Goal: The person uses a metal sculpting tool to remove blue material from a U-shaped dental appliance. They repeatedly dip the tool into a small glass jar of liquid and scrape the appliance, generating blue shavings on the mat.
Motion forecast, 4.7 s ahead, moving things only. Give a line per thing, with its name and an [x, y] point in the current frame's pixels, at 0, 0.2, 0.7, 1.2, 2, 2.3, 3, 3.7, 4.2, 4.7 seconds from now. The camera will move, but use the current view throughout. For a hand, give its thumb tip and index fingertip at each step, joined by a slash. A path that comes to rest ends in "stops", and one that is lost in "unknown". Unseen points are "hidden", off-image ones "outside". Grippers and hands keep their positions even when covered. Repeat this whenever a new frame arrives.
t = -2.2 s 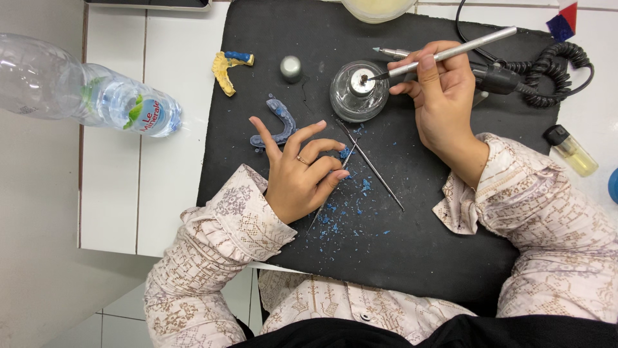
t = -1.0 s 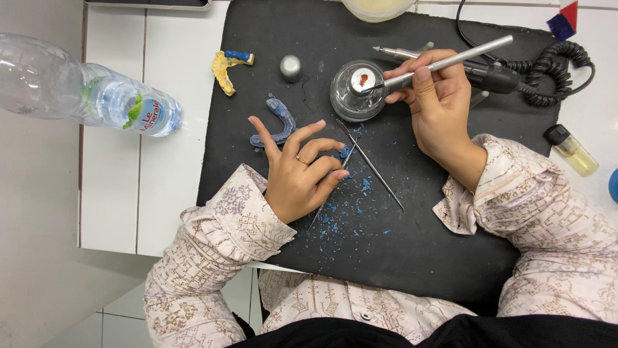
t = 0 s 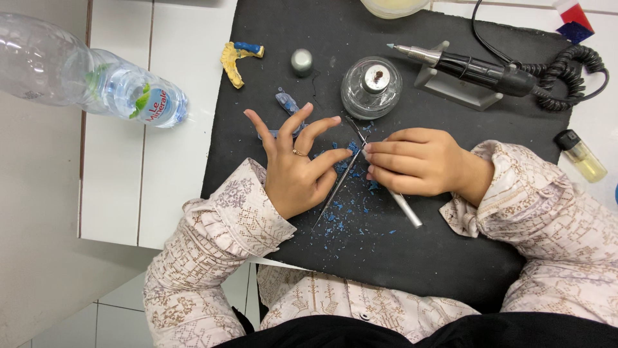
silver metal sculpting knife: [391, 188] [383, 187] [381, 195] [413, 171] [439, 154] [471, 116] [434, 35] [451, 35] [458, 58] [458, 71]
left hand: [334, 162]/[345, 157] [339, 166]/[342, 169] [340, 170]/[347, 162] [337, 166]/[344, 160] [349, 165]/[342, 169] [347, 167]/[331, 173] [354, 173]/[352, 160] [354, 174]/[352, 161] unknown
right hand: [371, 173]/[377, 166] [373, 178]/[371, 171] [374, 190]/[368, 180] [377, 171]/[385, 159] [408, 162]/[407, 150] [448, 112]/[449, 100] [437, 33]/[442, 10] [438, 43]/[449, 34] [438, 62]/[456, 56] [433, 78]/[449, 70]

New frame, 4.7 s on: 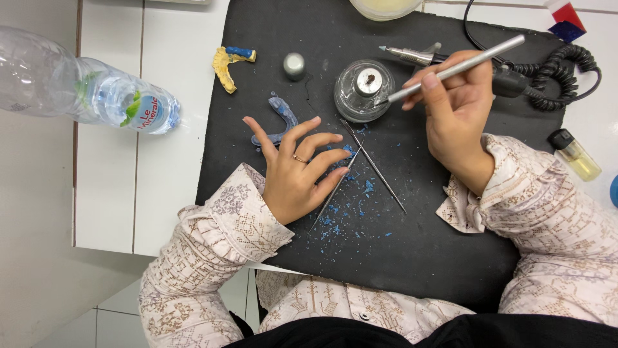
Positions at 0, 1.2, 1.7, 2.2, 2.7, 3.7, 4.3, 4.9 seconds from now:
silver metal sculpting knife: [450, 72] [400, 117] [418, 111] [407, 131] [432, 125] [437, 150] [404, 20] [370, 11]
left hand: [345, 170]/[343, 159] [336, 160]/[329, 162] [323, 165]/[322, 174] [343, 167]/[329, 165] [339, 167]/[331, 173] [341, 169]/[326, 167] [342, 167]/[341, 158] [342, 169]/[342, 159]
right hand: [426, 79]/[441, 70] [389, 124]/[397, 108] [402, 118]/[418, 100] [391, 137]/[408, 122] [411, 130]/[424, 119] [413, 141]/[442, 131] outside outside

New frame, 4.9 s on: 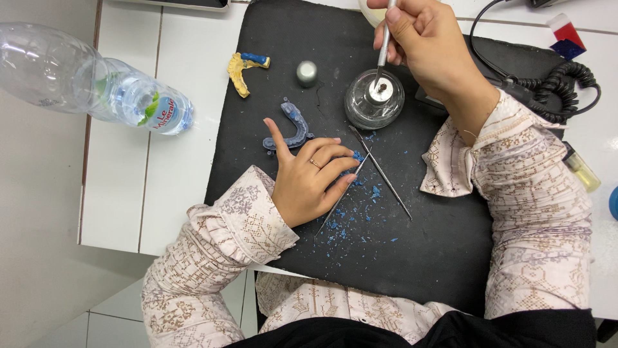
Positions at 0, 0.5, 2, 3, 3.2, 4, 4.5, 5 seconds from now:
silver metal sculpting knife: [388, 27] [394, 31] [471, 57] [460, 75] [458, 74] [454, 80] [429, 137] [417, 147]
right hand: [389, 10]/[369, 8] [399, 9]/[381, 9] [466, 55]/[461, 56] [457, 73]/[454, 72] [456, 73]/[452, 73] [450, 79]/[445, 79] [422, 135]/[419, 129] [410, 148]/[404, 144]

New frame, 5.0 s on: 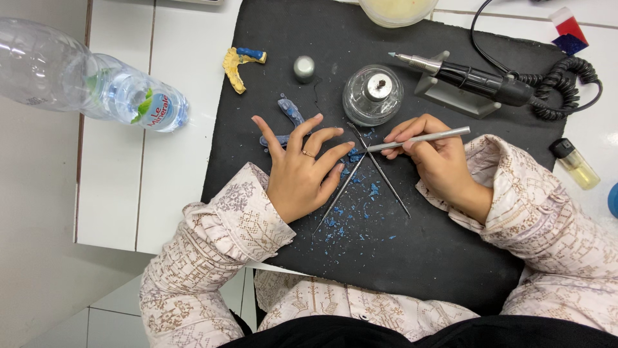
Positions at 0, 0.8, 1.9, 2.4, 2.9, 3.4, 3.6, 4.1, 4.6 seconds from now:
silver metal sculpting knife: [415, 141] [423, 139] [397, 154] [377, 146] [380, 158] [386, 152] [395, 147] stops
left hand: [338, 166]/[348, 148] [352, 174]/[349, 152] [350, 174]/[339, 159] [351, 176]/[347, 157] stops
right hand: [409, 142]/[403, 138] [419, 136]/[417, 134] [376, 155]/[384, 145] [355, 153]/[367, 135] [356, 161]/[371, 144] [365, 162]/[376, 145] [369, 156]/[381, 138] stops

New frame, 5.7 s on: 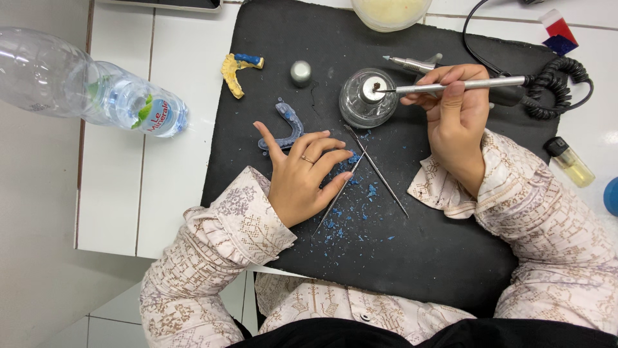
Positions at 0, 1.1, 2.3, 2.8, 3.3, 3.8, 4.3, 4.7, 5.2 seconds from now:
silver metal sculpting knife: [452, 86] [455, 101] [446, 119] [449, 116] [431, 140] [434, 139] [435, 136] [420, 168] [415, 161]
right hand: [454, 83]/[446, 83] [448, 100]/[447, 93] [436, 119]/[441, 108] [438, 119]/[443, 108] [413, 137]/[424, 132] [415, 135]/[425, 129] [418, 132]/[425, 127] [406, 172]/[406, 161] [408, 166]/[404, 159]

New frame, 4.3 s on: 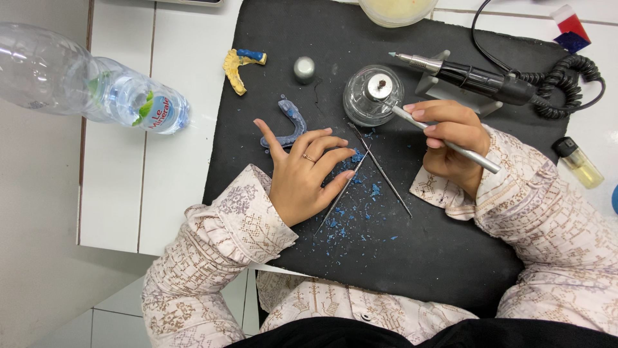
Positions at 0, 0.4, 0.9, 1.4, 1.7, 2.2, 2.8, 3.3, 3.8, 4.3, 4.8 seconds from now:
silver metal sculpting knife: [440, 136] [424, 169] [419, 162] [452, 113] [455, 113] [459, 105] [458, 99] [426, 160] [432, 142] [445, 110] [441, 111]
left hand: [352, 173]/[349, 156] [354, 175]/[349, 145] [348, 171]/[343, 172] [349, 171]/[338, 169] [351, 174]/[345, 162] [347, 167]/[342, 167] [354, 175]/[346, 157] [351, 175]/[341, 176] [331, 163]/[346, 156] [340, 164]/[348, 153] unknown
right hand: [422, 132]/[430, 128] [410, 173]/[410, 161] [412, 167]/[407, 160] [440, 112]/[448, 104] [442, 110]/[450, 103] [449, 104]/[457, 96] [453, 97]/[453, 95] [417, 164]/[417, 153] [418, 142]/[426, 130] [440, 109]/[441, 102] [440, 107]/[440, 100]

